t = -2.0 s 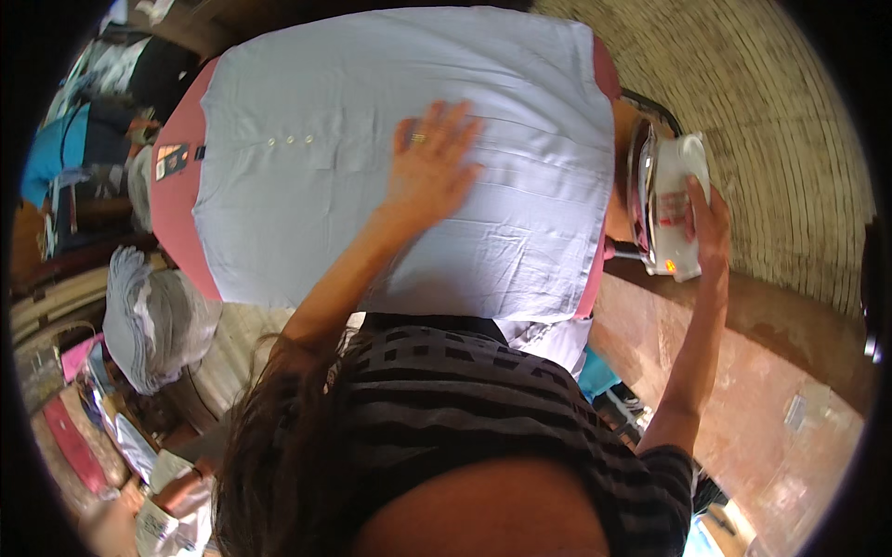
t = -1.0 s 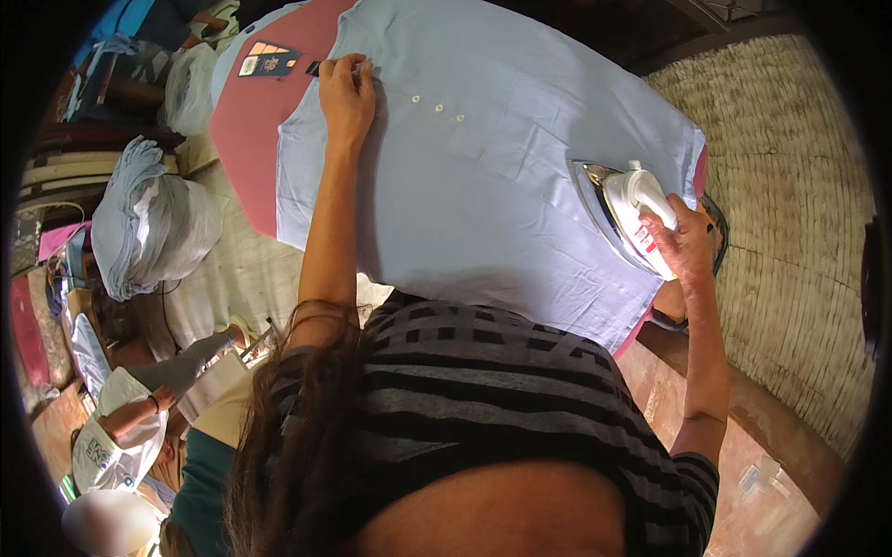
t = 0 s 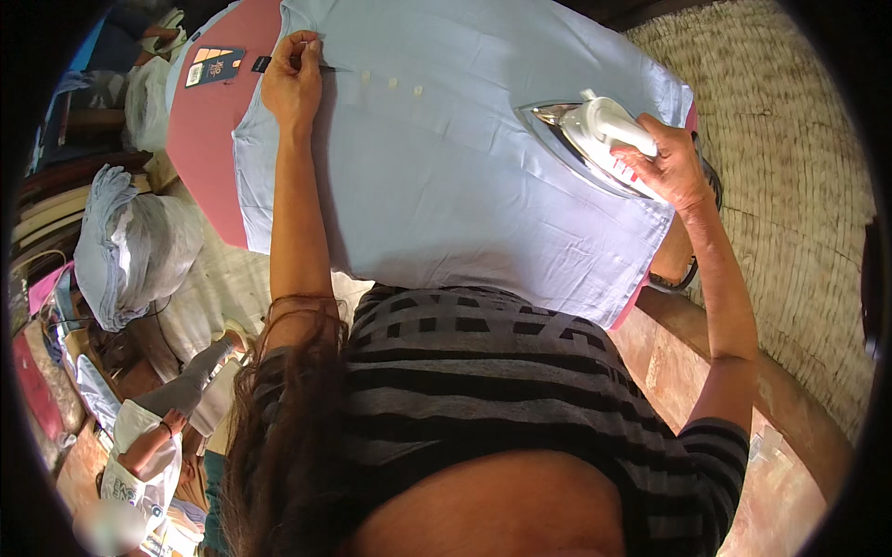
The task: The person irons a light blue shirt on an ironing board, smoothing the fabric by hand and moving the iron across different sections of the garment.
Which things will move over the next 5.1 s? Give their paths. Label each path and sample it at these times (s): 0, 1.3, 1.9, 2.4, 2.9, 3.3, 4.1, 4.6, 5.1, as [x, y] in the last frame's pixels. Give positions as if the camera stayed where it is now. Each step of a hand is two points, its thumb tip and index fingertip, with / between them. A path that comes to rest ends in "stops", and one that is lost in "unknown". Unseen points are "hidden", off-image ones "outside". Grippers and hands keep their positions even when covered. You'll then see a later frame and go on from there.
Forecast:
white clothes iron: [602, 146] [493, 77] [416, 38] [403, 35] [567, 82] [607, 193] [546, 183] [518, 162] [506, 147]
left hand: [317, 41]/[316, 36] [320, 39]/[323, 30] [320, 46]/[323, 37] [316, 53]/[316, 43] [319, 80]/[298, 75] [324, 79]/[303, 83] [306, 78]/[296, 87] [311, 77]/[301, 84] [245, 244]/[243, 151]
right hand: [611, 151]/[630, 138] [481, 61]/[513, 43] [398, 29]/[431, 6] [387, 30]/[418, 8] [558, 64]/[570, 48] [616, 188]/[634, 182] [545, 185]/[569, 171] [513, 159]/[540, 147] [507, 165]/[533, 144]

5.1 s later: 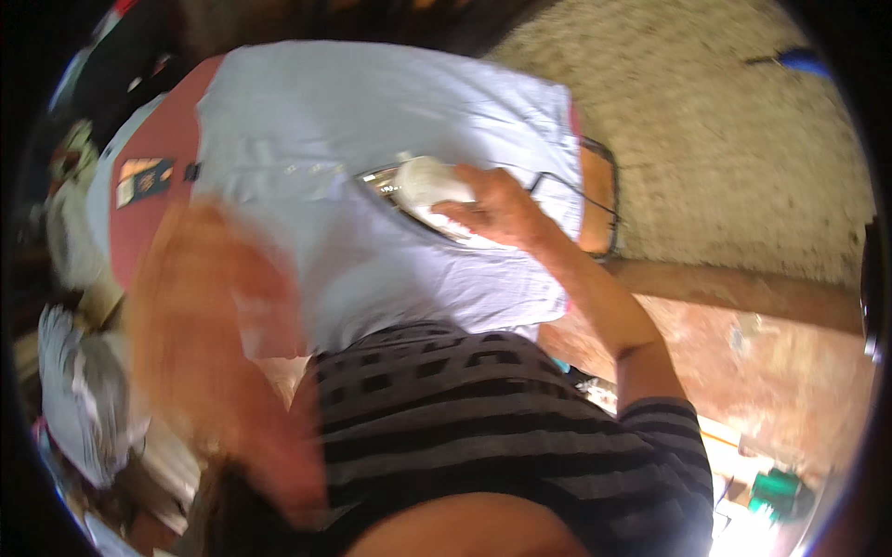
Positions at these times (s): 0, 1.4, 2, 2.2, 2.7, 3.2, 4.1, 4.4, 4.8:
white clothes iron: [429, 198] [449, 202] [453, 206] [409, 211] [427, 186] [518, 150] [484, 168] [533, 214] [552, 243]
left hand: [299, 325]/[283, 244] [216, 222]/[212, 219] [246, 170]/[232, 182] [243, 172]/[229, 183] [238, 174]/[223, 183] [382, 186]/[365, 152] [362, 186]/[349, 148] [392, 183]/[367, 143] [468, 216]/[464, 170]
right hand: [436, 212]/[450, 188] [449, 212]/[468, 193] [449, 216]/[459, 195] [413, 224]/[424, 198] [426, 191]/[443, 171] [527, 151]/[533, 131] [488, 167]/[492, 147] [541, 208]/[551, 194] [574, 227]/[574, 232]

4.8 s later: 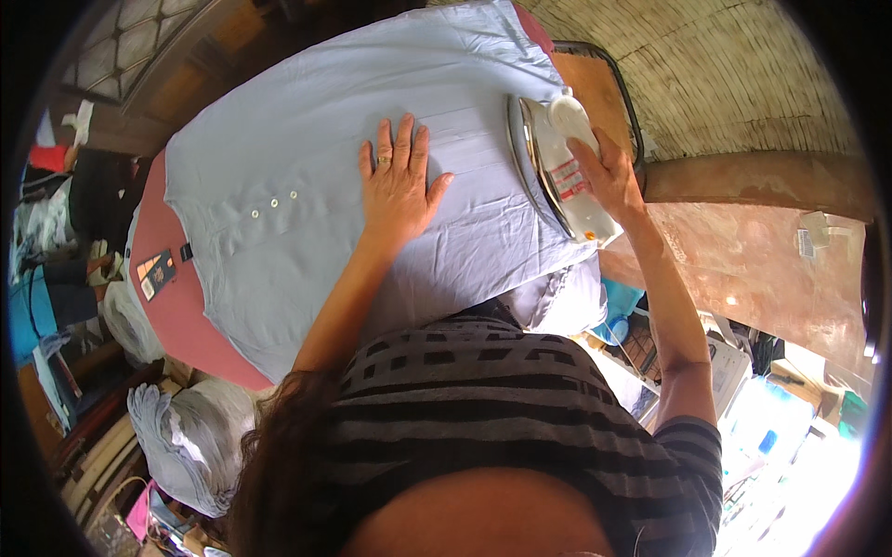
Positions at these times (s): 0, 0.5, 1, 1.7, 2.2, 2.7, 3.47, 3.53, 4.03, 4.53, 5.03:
white clothes iron: [560, 167] [605, 214] [594, 153] [617, 121] [614, 109] [618, 114] [618, 114] [618, 114] [617, 113] [608, 98] [291, 97]
light blue shirt: [365, 188] [365, 188] [365, 188] [365, 188] [365, 188] [394, 173] [399, 173] [400, 174] [379, 180] stops
left hand: [448, 174]/[423, 130] [449, 176]/[432, 132] [445, 174]/[428, 131] [489, 192]/[485, 160] [508, 93]/[516, 82] [526, 55]/[528, 53] [536, 67]/[550, 55] [541, 72]/[560, 54] [569, 153]/[563, 107] [281, 212]/[252, 200] [183, 184]/[177, 198]
right hand: [570, 144]/[577, 149] [622, 188]/[622, 195] [611, 123]/[612, 123] [628, 86]/[628, 98] [631, 81]/[642, 70] [571, 193]/[581, 182] [585, 178]/[591, 176] [592, 177]/[597, 173] [624, 87]/[624, 84] [609, 63]/[608, 68] [248, 91]/[272, 75]

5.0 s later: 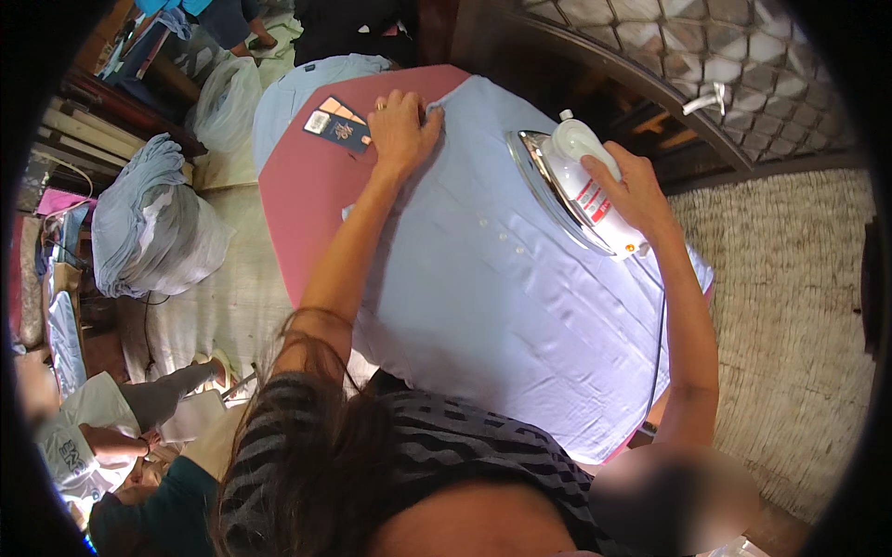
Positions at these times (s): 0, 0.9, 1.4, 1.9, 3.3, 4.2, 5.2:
white clothes iron: [581, 189] [568, 150] [551, 126] [541, 122] [489, 101] [496, 121] [468, 331]
light blue shirt: [519, 272] [526, 257] [511, 260] [519, 296] stops
left hand: [440, 112]/[420, 111] [473, 82]/[457, 76] [456, 91]/[449, 78] [428, 110]/[418, 107] [426, 106]/[418, 107] [354, 221]/[337, 207] [355, 204]/[346, 203]
right hand: [586, 161]/[596, 166] [561, 110]/[573, 123] [536, 88]/[551, 96] [522, 85]/[538, 94] [467, 64]/[491, 75] [478, 93]/[493, 94] [456, 315]/[482, 308]

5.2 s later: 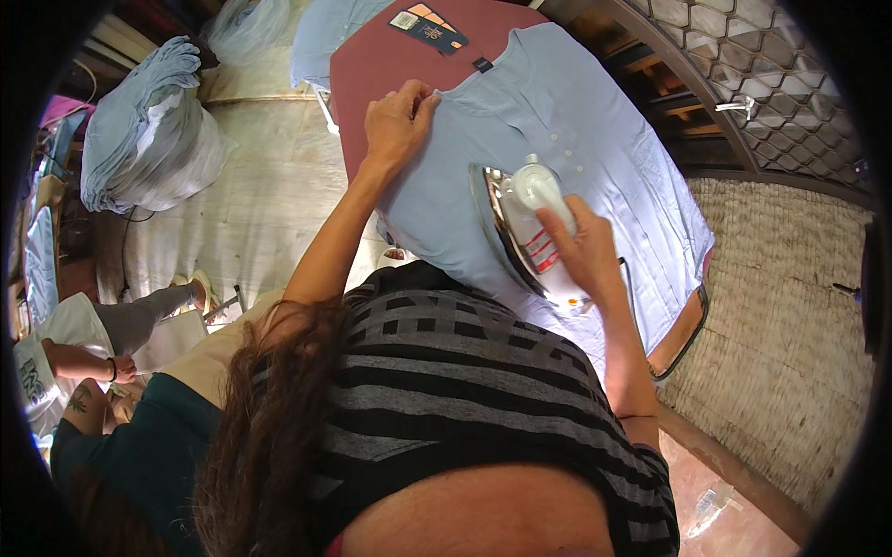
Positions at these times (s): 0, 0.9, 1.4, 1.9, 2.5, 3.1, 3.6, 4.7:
white clothes iron: [532, 234] [468, 145] [446, 141] [451, 143] [461, 161] [601, 133] [556, 56] [586, 103]
left hand: [438, 99]/[425, 98] [406, 170]/[392, 177] [392, 170]/[383, 172] [388, 164]/[380, 166] [383, 167]/[377, 168] [458, 149]/[457, 133] [461, 151]/[461, 132] [565, 240]/[582, 213]
right hand: [542, 208]/[555, 211] [461, 119]/[481, 125] [429, 109]/[452, 109] [417, 107]/[436, 108] [442, 130]/[464, 131] [618, 100]/[614, 122] [554, 22]/[555, 41] [580, 69]/[582, 77]

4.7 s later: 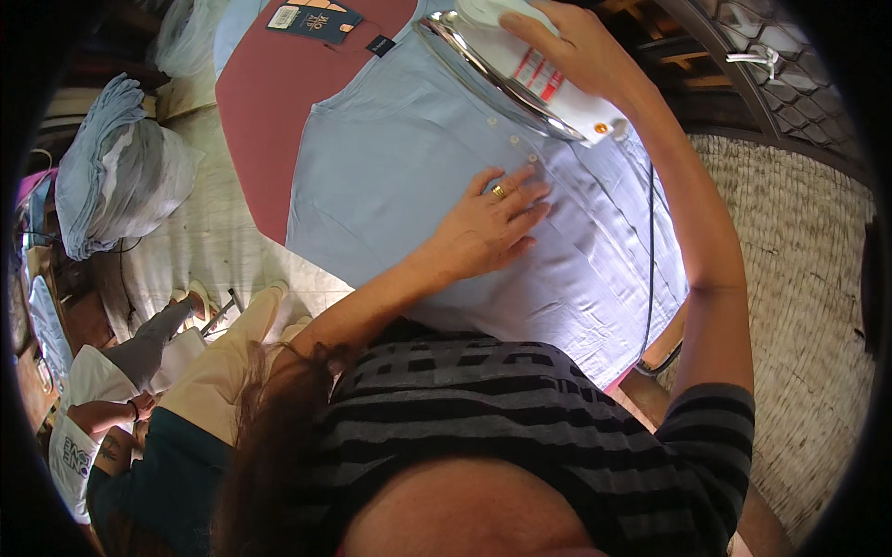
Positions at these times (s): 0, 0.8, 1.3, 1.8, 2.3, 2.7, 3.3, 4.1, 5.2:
white clothes iron: [527, 67] [651, 171] [619, 222] [607, 173] [605, 137] [596, 117] [612, 113] [623, 159] [564, 124]
left hand: [524, 242]/[543, 208] [481, 73]/[486, 55] [494, 88]/[487, 77] [497, 91]/[486, 80] [395, 229]/[391, 216] [372, 340]/[372, 349] [393, 340]/[398, 346] [310, 308]/[313, 307] [405, 142]/[409, 106]
right hand: [507, 22]/[521, 29] [668, 155]/[664, 151] [632, 231]/[642, 229] [624, 178]/[634, 170] [613, 116]/[617, 107] [613, 87]/[618, 68] [615, 72]/[620, 71] [625, 109]/[627, 124] [577, 104]/[588, 107]

